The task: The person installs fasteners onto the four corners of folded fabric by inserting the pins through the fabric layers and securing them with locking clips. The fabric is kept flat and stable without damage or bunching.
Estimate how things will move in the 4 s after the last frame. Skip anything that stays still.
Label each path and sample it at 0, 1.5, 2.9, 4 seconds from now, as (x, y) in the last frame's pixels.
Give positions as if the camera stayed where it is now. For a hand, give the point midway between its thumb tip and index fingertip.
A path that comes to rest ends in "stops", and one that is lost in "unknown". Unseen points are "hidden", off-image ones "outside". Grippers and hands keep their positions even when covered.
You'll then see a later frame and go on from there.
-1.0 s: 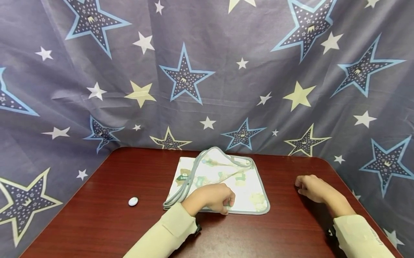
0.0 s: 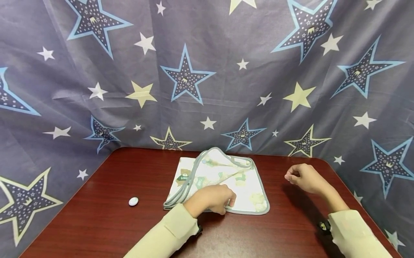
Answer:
folded white bear-print fabric with gray trim: (219, 180) (216, 166) stops
left hand: (220, 207) (219, 187) (215, 178) (218, 184)
right hand: (280, 177) (234, 193) (227, 184) (228, 178)

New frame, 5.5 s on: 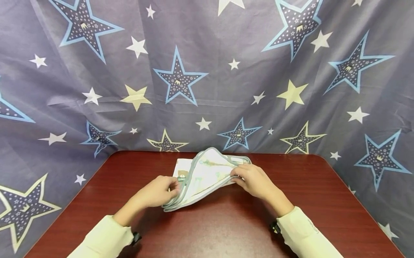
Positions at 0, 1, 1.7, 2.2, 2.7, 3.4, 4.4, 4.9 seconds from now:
small round pale blue fastener: hidden (132, 204) (138, 192) (159, 175) (182, 171) (212, 166) (227, 169) (228, 169)
left hand: (172, 191) (133, 205) (141, 194) (160, 175) (184, 166) (209, 163) (220, 165) (220, 165)

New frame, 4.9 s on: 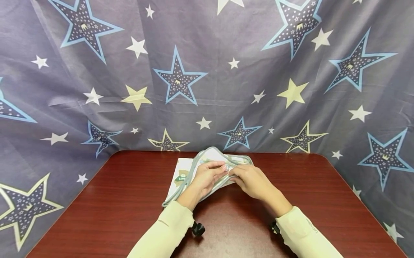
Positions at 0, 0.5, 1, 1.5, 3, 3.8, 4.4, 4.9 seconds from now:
folded white bear-print fabric with gray trim: (207, 172) (206, 172) (206, 172) (206, 172) (208, 171) (213, 177) (216, 180) (216, 180)
small round pale blue fastener: (228, 168) (228, 169) (228, 169) (229, 169) hidden (237, 201) stops
left hand: (220, 165) (219, 164) (220, 164) (221, 165) (216, 190) (213, 209) (210, 195) (194, 164)
right hand: (225, 177) (224, 176) (224, 177) (224, 177) (230, 181) (248, 203) (237, 191) (220, 163)

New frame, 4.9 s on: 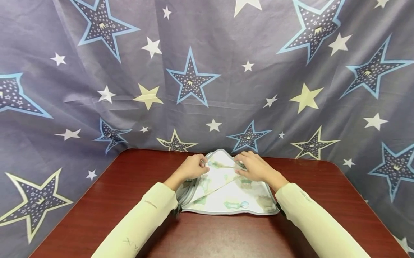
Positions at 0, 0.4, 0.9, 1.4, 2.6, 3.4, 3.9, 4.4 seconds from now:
left hand: (203, 165) (201, 161) (202, 164) (206, 160) (233, 184) (239, 203) (239, 206) (239, 207)
right hand: (229, 166) (226, 160) (228, 160) (233, 160) (258, 168) (262, 179) (260, 180) (261, 185)

